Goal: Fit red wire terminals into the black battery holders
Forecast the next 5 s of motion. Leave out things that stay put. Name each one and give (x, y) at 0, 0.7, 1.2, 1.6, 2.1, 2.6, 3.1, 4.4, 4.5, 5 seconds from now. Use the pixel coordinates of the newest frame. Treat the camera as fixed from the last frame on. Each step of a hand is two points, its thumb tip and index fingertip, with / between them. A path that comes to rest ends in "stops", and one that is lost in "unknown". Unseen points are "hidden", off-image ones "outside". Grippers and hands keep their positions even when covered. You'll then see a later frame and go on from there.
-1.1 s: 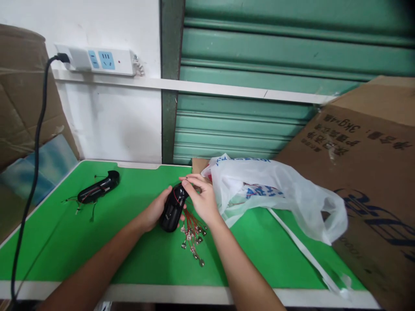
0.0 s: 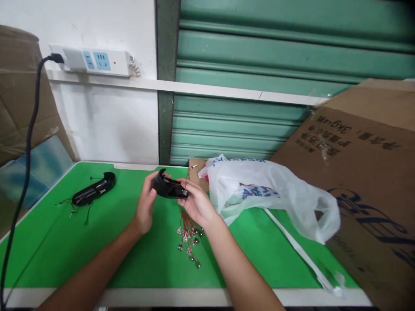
black battery holder with red wires: (169, 186) (164, 193) (157, 187) (166, 195) (170, 197) (165, 198) (167, 200) stops
left hand: (155, 185)/(160, 172) (160, 182)/(171, 181) (151, 177)/(158, 173) (165, 185)/(168, 177) (169, 188)/(173, 179) (163, 183)/(171, 185) (167, 187)/(173, 193) stops
right hand: (181, 184)/(179, 182) (182, 189)/(177, 184) (177, 194)/(175, 194) (173, 186)/(178, 185) (174, 186)/(178, 186) (171, 196)/(164, 194) (172, 198)/(169, 182) (175, 199)/(170, 191) (175, 200)/(169, 192) (174, 199)/(166, 195)

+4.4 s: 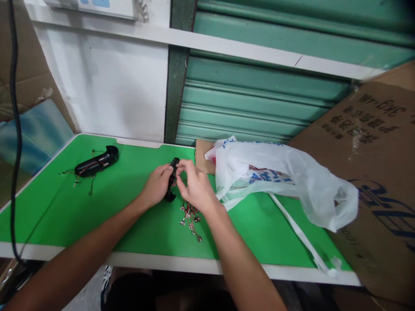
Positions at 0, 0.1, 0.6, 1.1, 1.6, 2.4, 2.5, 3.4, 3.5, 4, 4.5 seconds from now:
left hand: (173, 166)/(179, 174) (172, 166)/(179, 174) (171, 167)/(178, 173) (168, 164)/(176, 169) (167, 162)/(174, 169) (167, 162)/(174, 167) (168, 163)/(175, 168) (169, 161)/(175, 165) (169, 161)/(175, 162) (170, 159)/(175, 154) (178, 167)/(180, 155)
right hand: (179, 176)/(175, 167) (180, 177)/(174, 168) (178, 176)/(170, 171) (176, 173)/(168, 167) (173, 171)/(171, 173) (175, 172)/(172, 176) (175, 174)/(172, 179) (175, 171)/(170, 175) (175, 172)/(170, 176) (194, 162)/(191, 152) (186, 158)/(181, 163)

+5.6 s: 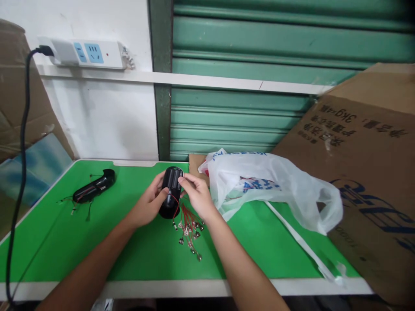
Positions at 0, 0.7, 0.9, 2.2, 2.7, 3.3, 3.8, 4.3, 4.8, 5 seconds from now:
black battery holder with red wires: (171, 192) (171, 193) (170, 193) (159, 182) (159, 183) (158, 186) (159, 186) (160, 187) (148, 179) (150, 183)
left hand: (172, 186)/(174, 170) (172, 187)/(174, 170) (172, 187)/(174, 171) (157, 179)/(153, 164) (159, 182)/(156, 168) (164, 183)/(160, 175) (164, 183)/(160, 173) (158, 180)/(160, 173) (143, 172)/(147, 168) (146, 171)/(151, 167)
right hand: (177, 178)/(173, 180) (177, 178)/(173, 177) (177, 178)/(173, 177) (171, 187)/(175, 186) (174, 182)/(174, 178) (168, 184)/(171, 181) (165, 187)/(167, 185) (170, 187)/(165, 184) (183, 182)/(178, 177) (191, 201)/(191, 202)

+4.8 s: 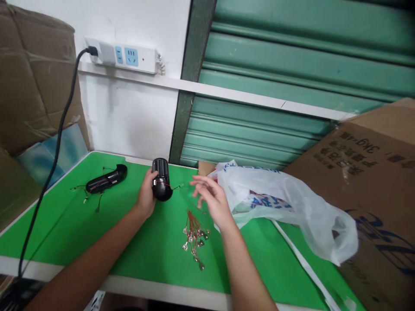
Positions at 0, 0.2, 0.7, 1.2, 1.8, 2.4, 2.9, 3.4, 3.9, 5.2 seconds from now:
black battery holder with red wires: (161, 179) (163, 183) (170, 189) (176, 198) stops
left hand: (158, 172)/(161, 168) (162, 171)/(166, 168) (172, 178)/(174, 174) (180, 184)/(183, 184) (179, 184)/(184, 185) (179, 184)/(183, 186) (179, 184)/(182, 186) stops
right hand: (197, 187)/(190, 182) (199, 207)/(199, 208) (194, 191)/(194, 189) (192, 185)/(192, 185) (184, 191)/(185, 188) (184, 191)/(184, 192) (184, 192)/(183, 193) (183, 194)/(180, 197) (183, 196)/(181, 200) (182, 195)/(178, 197)

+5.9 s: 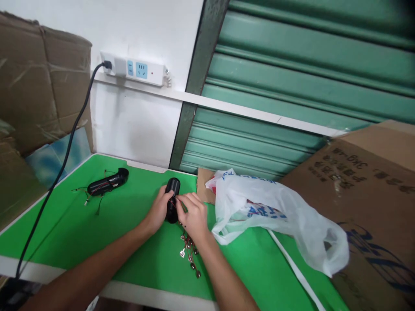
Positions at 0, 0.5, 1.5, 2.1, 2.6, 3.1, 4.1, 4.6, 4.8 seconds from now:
left hand: (173, 190)/(174, 188) (176, 193)/(175, 181) (181, 201)/(179, 186) (175, 196)/(178, 185) (174, 190)/(178, 189) (173, 186)/(173, 190) (173, 186)/(175, 189) unknown
right hand: (178, 199)/(173, 200) (185, 196)/(181, 189) (184, 196)/(179, 189) (181, 202)/(177, 193) (179, 203)/(174, 205) stops

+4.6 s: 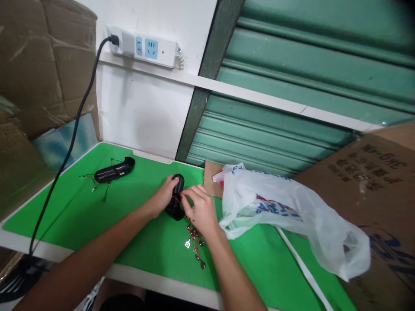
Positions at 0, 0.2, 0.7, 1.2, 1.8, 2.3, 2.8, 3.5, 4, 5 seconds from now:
black battery holder with red wires: (176, 196) (176, 196) (176, 196) (176, 196) (182, 191) (183, 195) (184, 193) (185, 192) (185, 191) (182, 188)
right hand: (184, 194)/(179, 198) (186, 194)/(180, 196) (184, 194)/(180, 197) (182, 193)/(178, 198) (193, 187)/(191, 171) (189, 194)/(186, 172) (190, 193)/(186, 174) (190, 187)/(188, 173) (190, 187)/(188, 174) (188, 187)/(193, 170)

